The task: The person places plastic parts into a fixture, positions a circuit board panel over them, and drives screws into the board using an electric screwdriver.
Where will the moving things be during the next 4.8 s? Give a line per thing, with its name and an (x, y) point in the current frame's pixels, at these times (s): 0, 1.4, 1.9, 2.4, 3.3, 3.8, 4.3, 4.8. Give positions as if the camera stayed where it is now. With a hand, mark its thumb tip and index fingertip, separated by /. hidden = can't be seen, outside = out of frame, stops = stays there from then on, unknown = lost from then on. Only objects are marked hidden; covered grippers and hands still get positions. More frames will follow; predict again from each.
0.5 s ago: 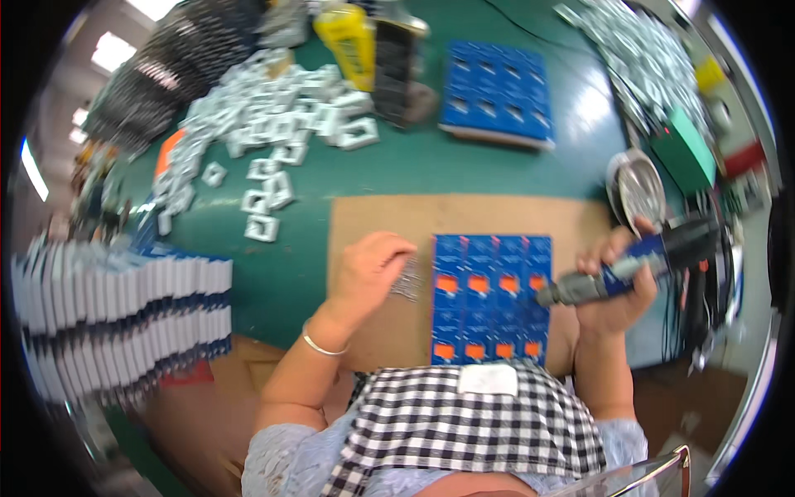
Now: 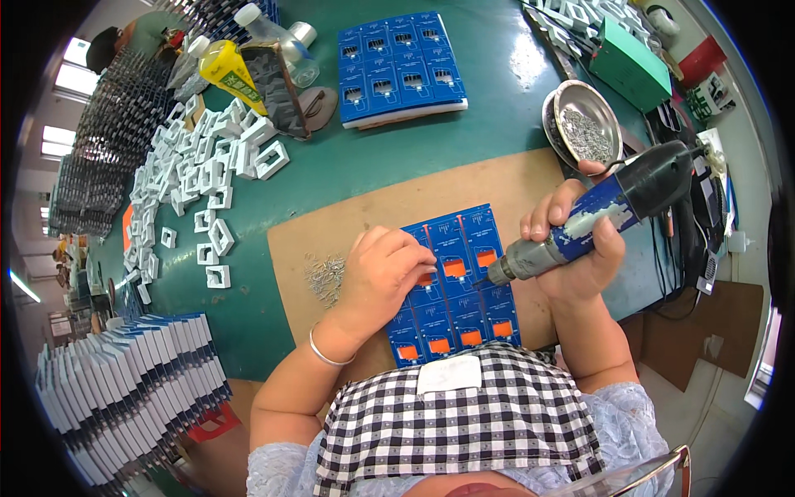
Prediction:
blue and black electric screwdriver: (599, 214) (515, 223) (518, 200) (609, 210) (611, 209) (610, 207) (607, 214) (587, 200)
left hand: (425, 266)/(425, 258) (437, 257)/(431, 248) (451, 265)/(447, 241) (333, 238)/(335, 230) (369, 252)/(369, 248) (442, 250)/(447, 243) (448, 251)/(452, 244) (456, 250)/(455, 241)
right hand: (611, 220)/(580, 157) (431, 271)/(439, 177) (427, 253)/(453, 169) (624, 214)/(603, 136) (615, 212)/(602, 153) (606, 211)/(594, 157) (597, 217)/(597, 161) (544, 216)/(562, 141)

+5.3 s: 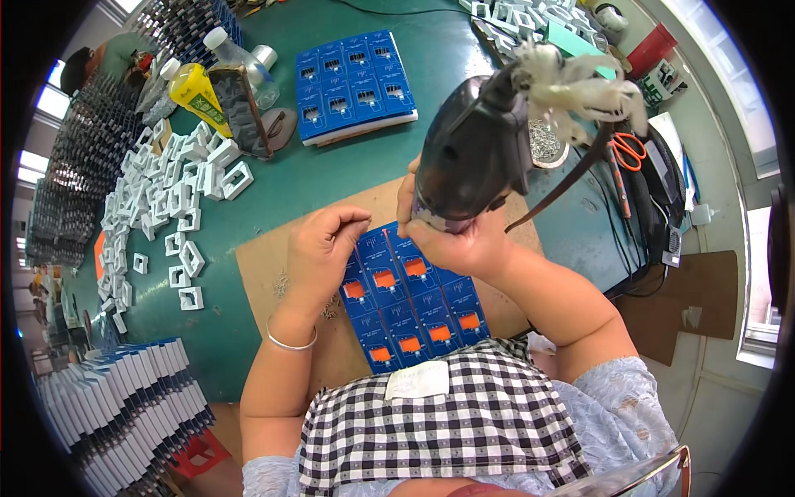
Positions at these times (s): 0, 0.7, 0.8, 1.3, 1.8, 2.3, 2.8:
blue and black electric screwdriver: (466, 162) (573, 190) (564, 195) (542, 197) (499, 193) (504, 174) (583, 190)
left hand: (361, 225)/(362, 215) (421, 251)/(421, 244) (422, 252)/(420, 244) (426, 249)/(421, 239) (425, 253)/(420, 241) (277, 250)/(278, 242) (295, 273)/(297, 268)
right hand: (408, 225)/(413, 161) (558, 201)/(557, 141) (540, 206)/(541, 142) (481, 235)/(496, 143) (428, 236)/(440, 181) (457, 210)/(457, 139) (593, 188)/(576, 134)

